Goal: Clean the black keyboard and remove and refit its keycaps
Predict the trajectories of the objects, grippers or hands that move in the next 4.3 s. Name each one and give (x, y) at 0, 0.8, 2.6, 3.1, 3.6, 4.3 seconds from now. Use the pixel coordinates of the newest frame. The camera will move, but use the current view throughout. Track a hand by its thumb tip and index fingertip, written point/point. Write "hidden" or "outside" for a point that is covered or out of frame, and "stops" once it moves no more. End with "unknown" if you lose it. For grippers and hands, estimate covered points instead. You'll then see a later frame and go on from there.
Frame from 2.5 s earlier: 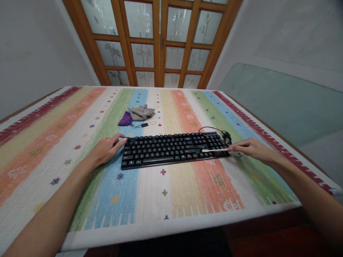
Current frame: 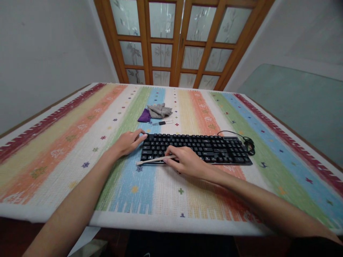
white long-handled cleaning brush: (156, 160) (184, 158) hidden (274, 166) (244, 147) (209, 125)
right hand: (166, 160)/(167, 160) (195, 157)/(197, 159) unknown

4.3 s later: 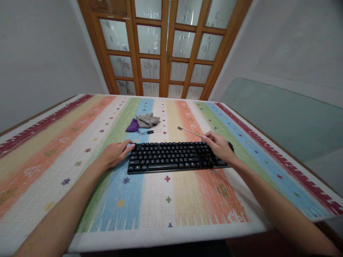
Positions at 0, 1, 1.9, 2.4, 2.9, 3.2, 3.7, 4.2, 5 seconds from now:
white long-handled cleaning brush: (192, 133) (179, 131) stops
purple cloth: (132, 126) (132, 126) (132, 126) (132, 126) (132, 126) (133, 127) (126, 127) (150, 128) (141, 134)
left hand: (133, 146)/(132, 146) (132, 146)/(133, 147) (130, 142)/(131, 144) (123, 132)/(121, 131) (129, 126)/(124, 127) (129, 128)/(128, 130) (122, 123)/(118, 122) (148, 130)/(146, 123) (128, 140)/(130, 134)
right hand: (202, 136)/(204, 141) (191, 127)/(190, 128) (225, 146)/(226, 142) (225, 142)/(225, 139) (225, 143)/(225, 139) (225, 143)/(225, 139) (223, 139)/(224, 135) (167, 132)/(163, 137) (142, 133)/(137, 132)

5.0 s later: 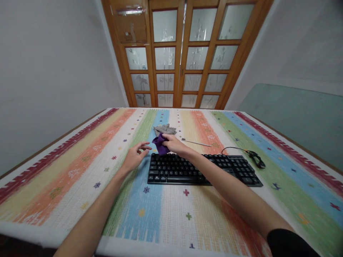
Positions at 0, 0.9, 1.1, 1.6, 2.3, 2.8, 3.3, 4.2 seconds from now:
purple cloth: (160, 144) (147, 151) (149, 151) (157, 147) (167, 150) (152, 152) (158, 147) (164, 147)
left hand: (149, 150)/(150, 144) (136, 140)/(149, 144) (135, 140)/(148, 144) (137, 140)/(149, 144) (142, 141)/(152, 146) (138, 140)/(150, 145) (140, 140)/(151, 145) (142, 140)/(152, 146)
right hand: (161, 144)/(156, 143) (150, 155)/(149, 151) (152, 155)/(152, 151) (158, 149)/(158, 147) (166, 152)/(169, 150) (153, 153)/(156, 152) (158, 147)/(159, 147) (164, 148)/(165, 147)

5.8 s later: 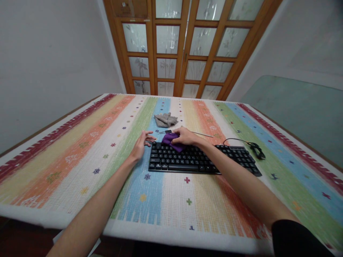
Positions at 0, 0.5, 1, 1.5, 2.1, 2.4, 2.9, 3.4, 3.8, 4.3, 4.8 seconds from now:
purple cloth: (173, 141) (177, 142) (181, 137) (181, 141) (187, 141) (187, 138) (191, 141) (195, 141) (200, 135) (200, 141) (205, 142)
right hand: (172, 143)/(173, 142) (176, 142)/(176, 141) (180, 138)/(181, 136) (182, 143)/(184, 141) (187, 143)/(187, 142) (187, 139)/(188, 139) (191, 143)/(190, 142) (196, 143)/(196, 142) (198, 136)/(197, 135) (202, 144)/(201, 142) (206, 143)/(205, 142)

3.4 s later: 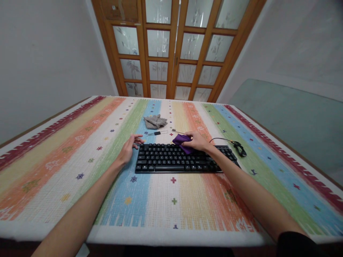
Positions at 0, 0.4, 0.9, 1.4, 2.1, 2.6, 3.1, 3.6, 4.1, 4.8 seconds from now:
purple cloth: (183, 142) (187, 136) (187, 142) (192, 142) (195, 141) (199, 142) (206, 138) (208, 138) (209, 139) (214, 139)
right hand: (183, 144)/(184, 143) (185, 137)/(185, 136) (189, 144)/(189, 143) (193, 144)/(192, 143) (196, 144)/(196, 143) (200, 143)/(200, 143) (205, 140)/(205, 139) (207, 140)/(206, 139) (208, 141)/(210, 140) (213, 140)/(214, 139)

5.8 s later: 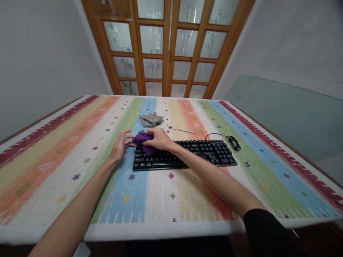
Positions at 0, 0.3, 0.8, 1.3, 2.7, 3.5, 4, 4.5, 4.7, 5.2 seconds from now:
purple cloth: (144, 142) (136, 143) (143, 142) (145, 141) (156, 141) (163, 145) (163, 142) (164, 144) (168, 141) (168, 144)
left hand: (123, 130)/(131, 132) (123, 130)/(130, 131) (125, 130)/(130, 130) (128, 132)/(133, 131) (140, 143)/(145, 144) (145, 148)/(152, 146) (148, 152)/(156, 146) stops
right hand: (144, 143)/(144, 139) (139, 145)/(137, 143) (144, 144)/(144, 141) (147, 143)/(147, 141) (157, 142)/(159, 139) (161, 144)/(164, 141) (163, 142)/(164, 140) (166, 143)/(166, 142) (167, 142)/(169, 139) (170, 144)/(172, 141)

